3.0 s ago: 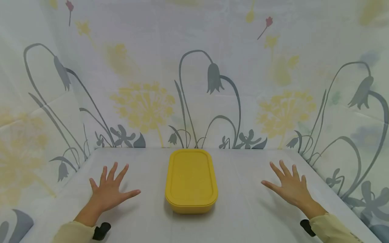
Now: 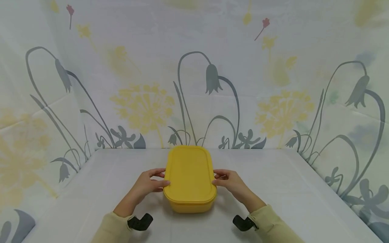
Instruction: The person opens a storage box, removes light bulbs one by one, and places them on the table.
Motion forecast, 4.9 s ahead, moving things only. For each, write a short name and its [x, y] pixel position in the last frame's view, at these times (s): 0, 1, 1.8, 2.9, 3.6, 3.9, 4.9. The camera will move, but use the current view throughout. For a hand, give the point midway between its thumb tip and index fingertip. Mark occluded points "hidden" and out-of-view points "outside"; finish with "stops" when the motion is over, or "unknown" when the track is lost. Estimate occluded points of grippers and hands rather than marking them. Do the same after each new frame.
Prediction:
yellow box lid: [190, 173] [166, 162] [138, 165] [124, 184] [125, 190] stops
left hand: [171, 175] [146, 164] [117, 168] [104, 187] [107, 195] [110, 184] [166, 175]
right hand: [214, 176] [192, 165] [164, 168] [147, 189] [147, 194] [145, 185] [167, 155]

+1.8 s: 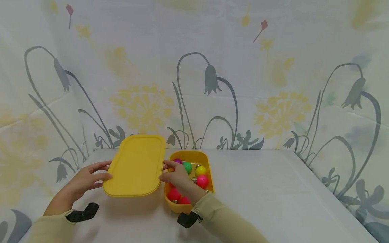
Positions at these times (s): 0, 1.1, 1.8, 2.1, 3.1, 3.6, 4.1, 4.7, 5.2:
yellow box lid: [136, 165] [122, 184] [124, 190] stops
left hand: [116, 168] [102, 187] [105, 195] [108, 184] [164, 175] [170, 177] stops
right hand: [163, 168] [146, 190] [145, 194] [143, 185] [166, 155] [175, 155] [179, 159] [178, 166] [176, 165]

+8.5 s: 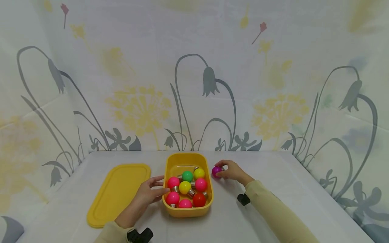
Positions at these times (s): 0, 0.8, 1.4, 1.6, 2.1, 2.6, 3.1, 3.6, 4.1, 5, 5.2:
purple light bulb: [217, 171] [213, 162] stops
green light bulb: [187, 177] [187, 177] [187, 177] [187, 177] [187, 177] [187, 177] [184, 177] [183, 176] [185, 171] [196, 168] [198, 167]
right hand: [217, 170] [218, 161] [211, 154] [206, 152] [194, 153] [185, 159] [184, 174] [184, 175] [186, 169] [197, 167] [200, 166]

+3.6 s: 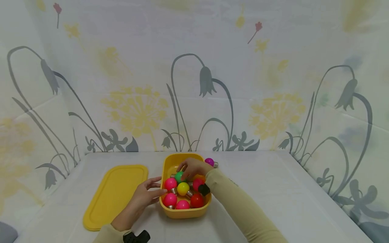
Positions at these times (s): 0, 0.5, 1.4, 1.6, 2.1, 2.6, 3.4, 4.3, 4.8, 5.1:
green light bulb: [180, 177] [182, 172] [193, 169] [196, 168] [203, 165] [213, 167] [228, 170] [224, 170] stops
right hand: [181, 176] [183, 170] [195, 167] [197, 166] [204, 164] [215, 166] [229, 167] [226, 166] [226, 162] [223, 158]

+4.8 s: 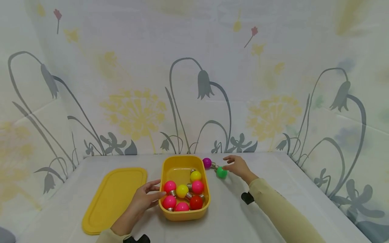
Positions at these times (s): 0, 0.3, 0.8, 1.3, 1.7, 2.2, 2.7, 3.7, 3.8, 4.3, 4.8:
yellow light bulb: [196, 176] [196, 176] [196, 176] [196, 176] [196, 176] [196, 176] [196, 176] [177, 177] [177, 177] [177, 177] [178, 170]
right hand: [224, 163] [222, 160] [213, 156] [206, 154] [200, 150] [190, 153] [186, 162] [179, 177] [179, 177] [179, 176] [179, 169]

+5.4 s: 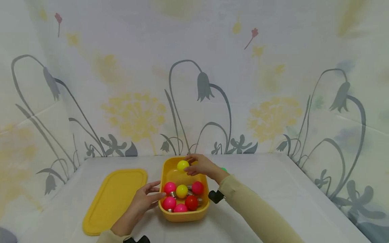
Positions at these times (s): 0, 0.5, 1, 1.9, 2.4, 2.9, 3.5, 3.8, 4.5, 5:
yellow light bulb: [183, 166] [194, 166] [207, 176] [230, 177] [234, 175] [231, 176] [230, 177] [236, 183] stops
right hand: [186, 165] [196, 166] [209, 175] [232, 176] [236, 174] [234, 175] [235, 173] [234, 170] [221, 161] [205, 161]

